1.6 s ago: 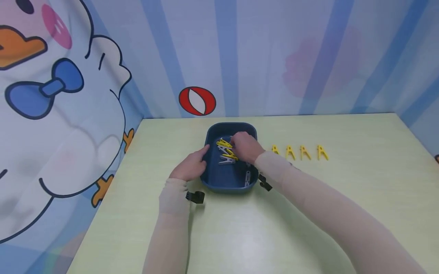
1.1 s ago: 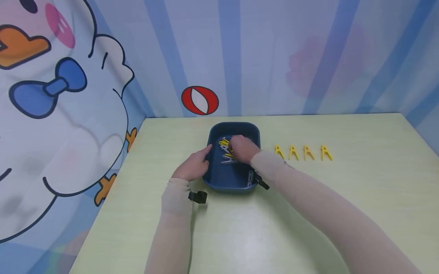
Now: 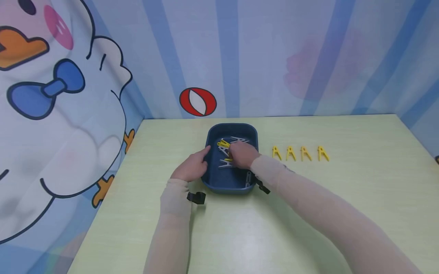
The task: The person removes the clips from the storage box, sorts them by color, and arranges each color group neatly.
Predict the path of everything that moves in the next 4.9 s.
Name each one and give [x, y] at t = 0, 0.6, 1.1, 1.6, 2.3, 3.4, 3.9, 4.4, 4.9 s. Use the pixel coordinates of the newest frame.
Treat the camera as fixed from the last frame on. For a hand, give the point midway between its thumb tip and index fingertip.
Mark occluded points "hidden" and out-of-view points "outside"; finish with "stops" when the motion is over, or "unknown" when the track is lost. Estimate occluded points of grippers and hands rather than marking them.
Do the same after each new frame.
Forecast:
yellow clip: [229, 160] [233, 152] [246, 139] [260, 134] [303, 133] [349, 144] [344, 146] [340, 147] [338, 148]
right hand: [231, 159] [230, 153] [240, 142] [254, 134] [292, 133] [335, 143] [332, 146] [329, 149] [328, 150]

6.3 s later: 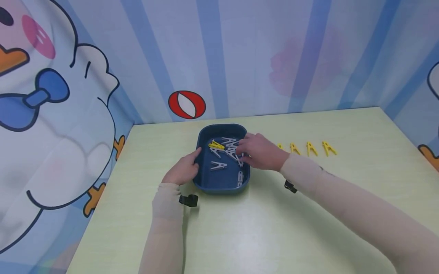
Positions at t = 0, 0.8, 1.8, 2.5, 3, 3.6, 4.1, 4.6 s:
pale purple clip: [240, 179] hidden [225, 175] [236, 155] [258, 148] [267, 161] stops
right hand: [237, 157] [235, 174] [228, 171] [235, 156] [255, 149] [263, 163] [262, 166] [260, 167]

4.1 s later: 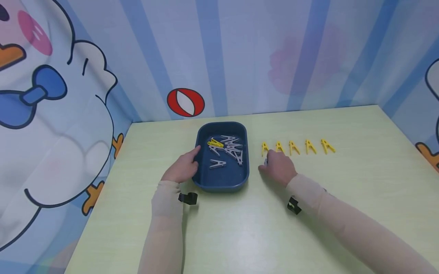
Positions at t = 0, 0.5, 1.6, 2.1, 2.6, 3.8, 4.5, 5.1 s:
pale purple clip: [239, 158] [239, 158] [239, 158] hidden hidden hidden [230, 156] [253, 149]
right hand: [261, 164] [259, 165] [244, 149] [229, 157] [229, 158] [226, 165] [231, 161] [254, 154]

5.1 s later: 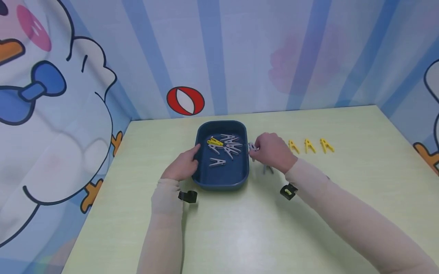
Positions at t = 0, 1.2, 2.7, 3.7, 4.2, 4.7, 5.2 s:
pale purple clip: [252, 148] [281, 160] hidden [283, 165] stops
pale purple clip: [229, 152] [229, 152] [229, 152] hidden hidden hidden [240, 138]
right hand: [254, 153] [276, 166] [252, 146] [225, 148] [224, 150] [224, 147] [238, 140]

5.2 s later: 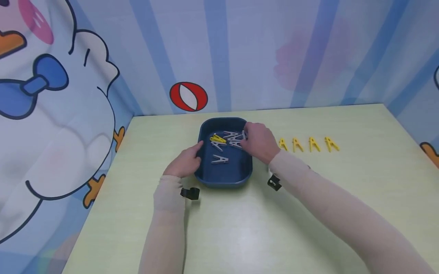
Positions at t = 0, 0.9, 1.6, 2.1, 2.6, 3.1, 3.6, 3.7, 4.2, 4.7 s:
pale purple clip: [244, 135] [289, 146] [302, 157] [302, 157] [302, 158] stops
right hand: [242, 137] [283, 147] [294, 157] [294, 158] [294, 157] [285, 148] [263, 144] [256, 144] [226, 152] [220, 160]

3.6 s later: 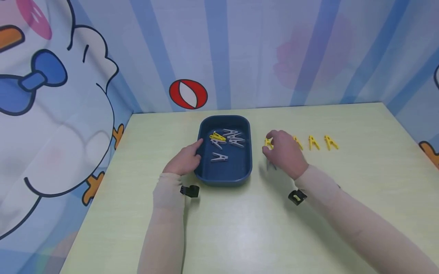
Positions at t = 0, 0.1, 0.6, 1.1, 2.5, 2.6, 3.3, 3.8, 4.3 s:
pale purple clip: [219, 158] [219, 158] [219, 158] [217, 157] hidden hidden hidden [261, 140] [300, 143]
right hand: [263, 142] [256, 142] [226, 150] [219, 158] [221, 158] [221, 157] [235, 146] [256, 140] [292, 144]

